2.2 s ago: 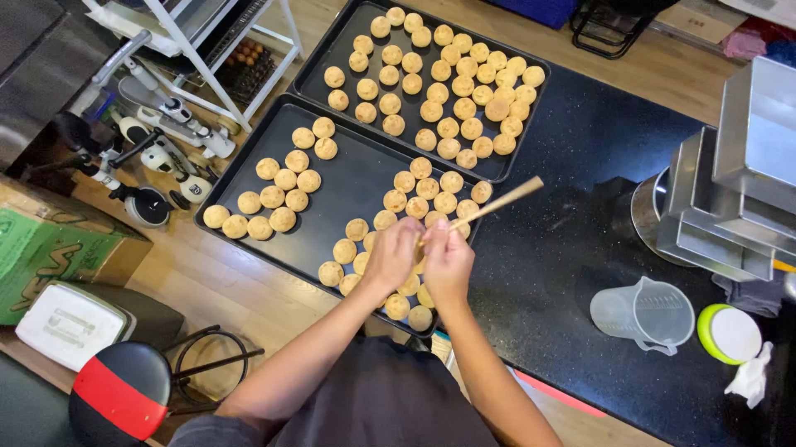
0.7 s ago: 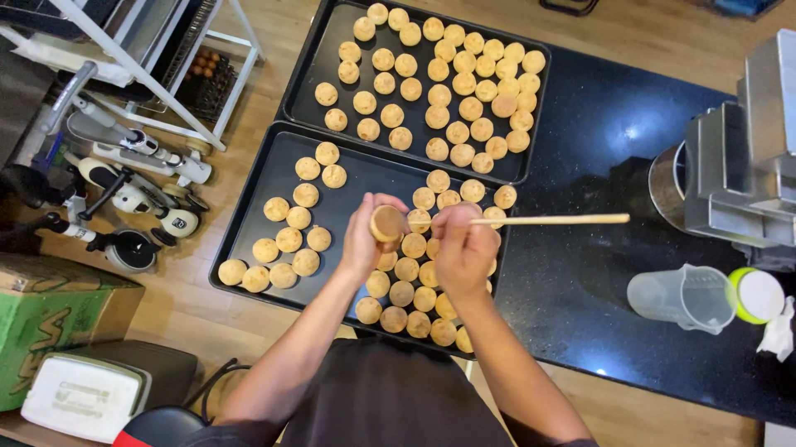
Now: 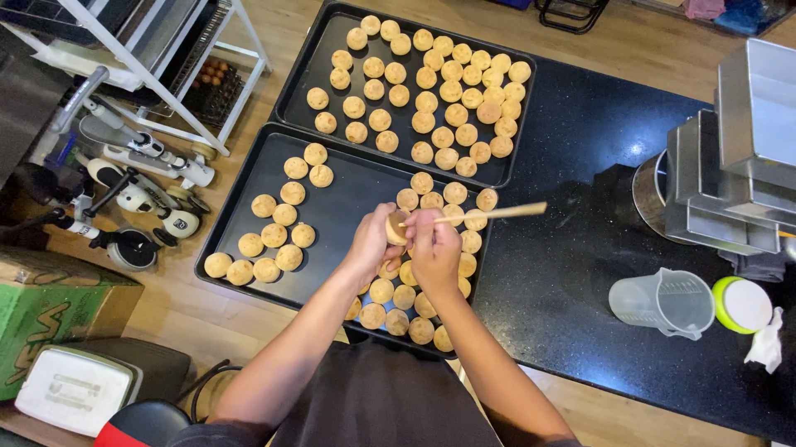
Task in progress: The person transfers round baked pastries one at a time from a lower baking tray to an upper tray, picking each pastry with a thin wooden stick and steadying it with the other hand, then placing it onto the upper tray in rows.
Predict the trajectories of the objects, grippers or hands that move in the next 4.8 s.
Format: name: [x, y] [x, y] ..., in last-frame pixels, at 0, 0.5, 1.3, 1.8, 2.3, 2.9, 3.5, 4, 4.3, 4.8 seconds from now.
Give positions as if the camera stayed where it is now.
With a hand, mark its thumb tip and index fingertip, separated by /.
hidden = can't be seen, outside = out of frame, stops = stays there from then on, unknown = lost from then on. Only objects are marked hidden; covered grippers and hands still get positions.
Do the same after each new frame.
thin wooden stick: [475, 216] [467, 214] [486, 227] [499, 228] [489, 198] [469, 207] [479, 205] [484, 214] [496, 201] [496, 207]
round golden pastry: [397, 228] [398, 230] [369, 203] [379, 210] stops
round golden pastry: [321, 176] [321, 176] [321, 176] [318, 168] [374, 205] [390, 227] [400, 231] stops
left hand: [389, 205]/[407, 229] [386, 206]/[410, 228] [377, 185]/[368, 183] [340, 171]/[321, 151] [361, 175]/[385, 193] [376, 193]/[401, 219] [387, 198]/[410, 222] [396, 195]/[417, 216] stops
right hand: [422, 214]/[409, 226] [425, 216]/[411, 226] [449, 216]/[434, 224] [462, 217]/[447, 226] [432, 189]/[418, 202] [415, 207]/[406, 219] [423, 208]/[415, 220] [425, 212]/[416, 215] [448, 204]/[433, 215] [440, 206]/[429, 218]

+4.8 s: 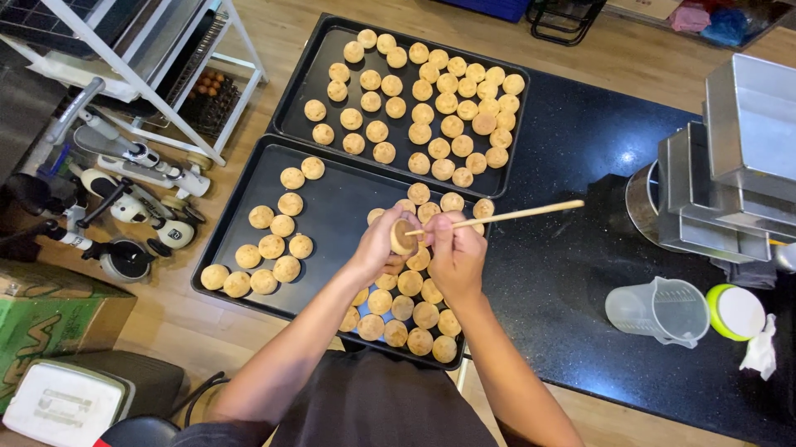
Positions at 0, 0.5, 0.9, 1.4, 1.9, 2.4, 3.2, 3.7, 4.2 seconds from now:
thin wooden stick: [495, 219] [468, 234] [464, 253] [454, 220] [471, 213] [499, 219] [496, 196] [496, 235] [485, 219]
round golden pastry: [403, 237] [407, 245] [406, 246] [409, 251] [409, 244] [384, 189] [382, 196] stops
round golden pastry: [312, 168] [312, 168] [312, 168] [312, 168] [312, 168] [312, 168] [383, 200] [399, 221] [404, 232]
left hand: [397, 204]/[416, 232] [407, 211]/[413, 237] [399, 214]/[408, 234] [407, 222]/[411, 238] [396, 218]/[409, 235] [395, 186]/[379, 178] [360, 166]/[396, 186] [379, 188]/[410, 215] [399, 203]/[414, 228]
right hand: [440, 218]/[429, 229] [420, 232]/[415, 238] [418, 234]/[412, 242] [418, 231]/[417, 242] [433, 220]/[421, 234] [462, 214]/[448, 225] [439, 185]/[425, 194] [434, 210]/[423, 219] [429, 217]/[414, 227]

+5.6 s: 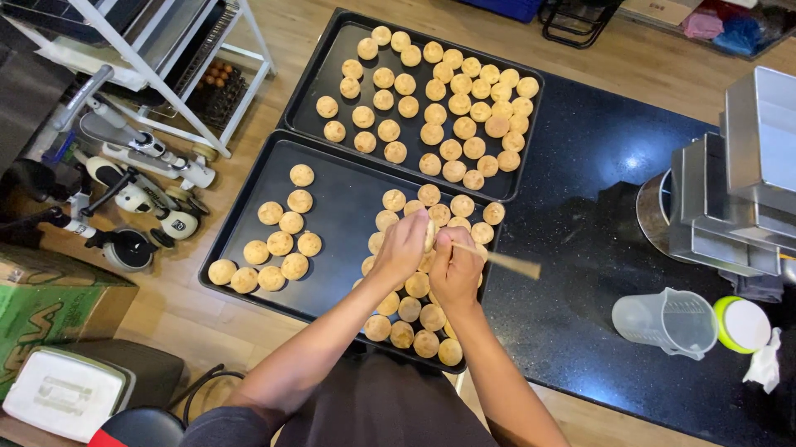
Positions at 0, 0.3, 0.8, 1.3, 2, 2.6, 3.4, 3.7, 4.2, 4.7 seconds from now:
thin wooden stick: [485, 255] [498, 241] [531, 244] [488, 223] [485, 216] [487, 205] [468, 252] [455, 240] [453, 246] [448, 290]
round golden pastry: [427, 233] [416, 223] [404, 169] [396, 191] stops
round golden pastry: [301, 175] [301, 175] [301, 175] [307, 177] [391, 216] [409, 235] [384, 225] [379, 229] [381, 235] [385, 235]
round golden pastry: [300, 201] [300, 201] [300, 201] [301, 201] [384, 251] [406, 269] [389, 258] [385, 260] [390, 263] [394, 270]
left hand: [420, 211]/[424, 228] [406, 207]/[417, 226] [415, 172]/[394, 163] [320, 182]/[298, 163] [367, 195]/[404, 199] [403, 225]/[425, 226] [362, 216]/[397, 214] [355, 221]/[384, 216] [362, 221]/[396, 227] [363, 224]/[395, 231]
right hand: [442, 233]/[439, 239] [461, 227]/[448, 231] [489, 231]/[476, 239] [448, 218]/[437, 225] [417, 206]/[412, 212] [441, 211]/[427, 225] [410, 249]/[404, 256] [401, 249]/[396, 258] [401, 251]/[395, 258] [402, 262]/[399, 261]

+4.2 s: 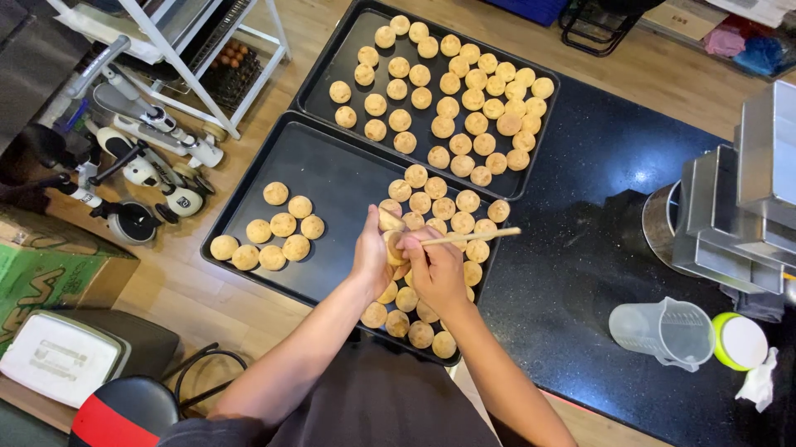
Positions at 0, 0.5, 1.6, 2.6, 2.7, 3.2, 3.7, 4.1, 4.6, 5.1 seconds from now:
thin wooden stick: [460, 237] [451, 280] [457, 227] [457, 228] [457, 227] [458, 228] [482, 212] [489, 222] [499, 226] [545, 266]
round golden pastry: [389, 221] [393, 222] [341, 249] [345, 264] stops
round golden pastry: [396, 248] [399, 257] hidden [335, 282] stops
round golden pastry: [311, 227] [311, 227] [311, 227] [311, 227] [311, 227] [319, 220] [359, 219] [396, 227] [409, 230] [395, 214]
round golden pastry: [296, 248] [296, 248] [296, 248] [296, 248] [296, 248] [305, 242] [362, 250] [394, 266] [405, 270] [400, 251]
left hand: [371, 206]/[404, 216] [372, 210]/[403, 221] [350, 246]/[333, 237] [336, 271]/[326, 269] [336, 271]/[325, 268] [340, 223]/[323, 203] [339, 202]/[366, 203] [379, 208]/[409, 210] [393, 212]/[419, 217] [376, 201]/[403, 205]
right hand: [408, 237]/[402, 244] [408, 248]/[405, 248] [419, 233]/[410, 246] [419, 236]/[410, 249] [420, 235]/[410, 249] [421, 236]/[412, 248] [429, 210]/[414, 220] [425, 216]/[413, 226] [442, 219]/[428, 229] [466, 239]/[452, 251]

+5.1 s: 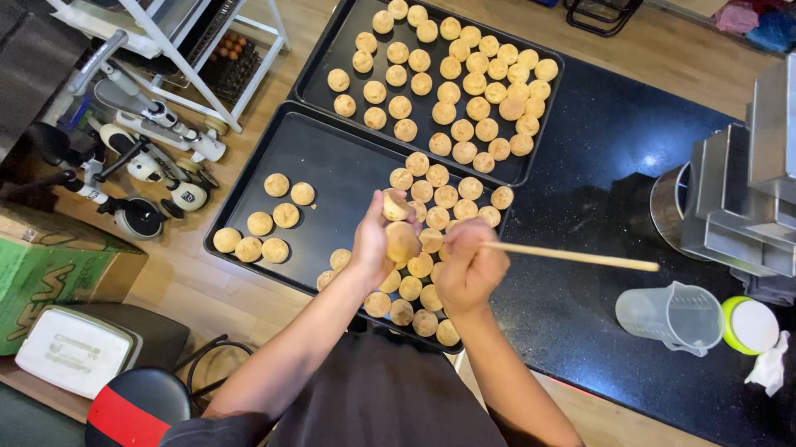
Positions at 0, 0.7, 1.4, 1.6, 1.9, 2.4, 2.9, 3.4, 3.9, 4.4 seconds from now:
thin wooden stick: [547, 253] [473, 201] [482, 223] [483, 225] [483, 225] [482, 224] [485, 225] [483, 221] [494, 208] [488, 210]
round golden pastry: [396, 205] [400, 213] [361, 185] [360, 200] [365, 202] [364, 213] stops
round golden pastry: [400, 242] [406, 243] hidden hidden hidden [357, 226] [354, 236] stops
round golden pastry: [302, 194] [302, 194] [302, 194] [302, 194] [302, 194] [302, 194] [302, 194] [308, 188] [381, 196] [411, 216]
round golden pastry: [286, 215] [286, 215] [286, 215] [286, 215] [286, 215] [286, 215] [286, 215] [293, 209] [377, 231] [404, 251]
left hand: [375, 192]/[403, 195] [386, 198]/[400, 196] [364, 179]/[359, 181] [371, 204]/[358, 190] [372, 196]/[356, 188] [363, 212]/[345, 202] [365, 209]/[342, 195] [327, 189]/[317, 176] [362, 176]/[391, 178] [397, 191]/[426, 199]
right hand: [466, 228]/[452, 240] [425, 222]/[415, 239] [452, 212]/[436, 222] [449, 218]/[434, 231] [451, 221]/[435, 232] [449, 220]/[433, 234] [453, 221]/[437, 234] [448, 220]/[433, 232] [423, 187]/[414, 195] [425, 202]/[419, 211]

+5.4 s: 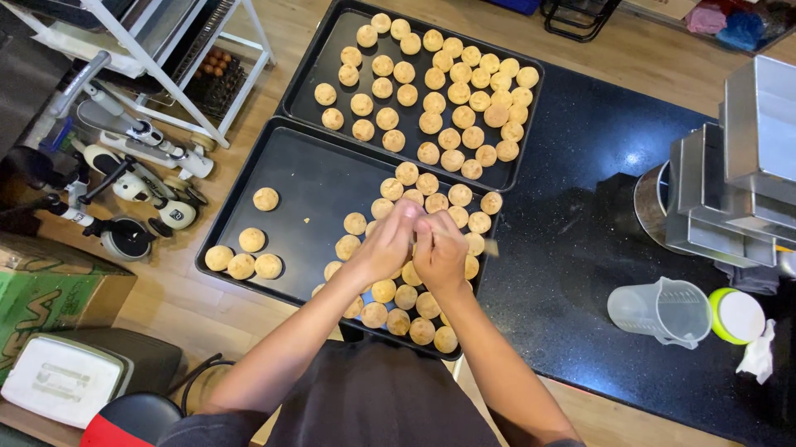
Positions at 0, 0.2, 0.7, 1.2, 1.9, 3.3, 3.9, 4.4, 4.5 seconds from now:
thin wooden stick: [458, 236] [474, 188] [473, 243] [468, 220] [455, 252] [475, 227] [473, 225] [489, 224] [485, 222]
round golden pastry: [413, 228] [415, 229] [391, 207] [380, 208] [370, 210] [360, 166] [367, 171] stops
round golden pastry: [407, 259] [409, 260] [396, 239] [389, 238] [384, 234] hidden [357, 188] stops
left hand: [405, 207]/[419, 215] [403, 212]/[418, 219] [369, 192]/[399, 197] [358, 200]/[384, 200] [346, 201]/[382, 208] [358, 156]/[350, 161] [368, 178]/[357, 179] [293, 185]/[274, 170] [288, 191]/[273, 182]
right hand: [421, 219]/[416, 226] [436, 201]/[422, 221] [414, 238]/[411, 242] [420, 226]/[408, 235] [405, 234]/[399, 234] [432, 215]/[423, 225] [432, 221]/[423, 232] [447, 221]/[437, 229] [444, 221]/[435, 229]

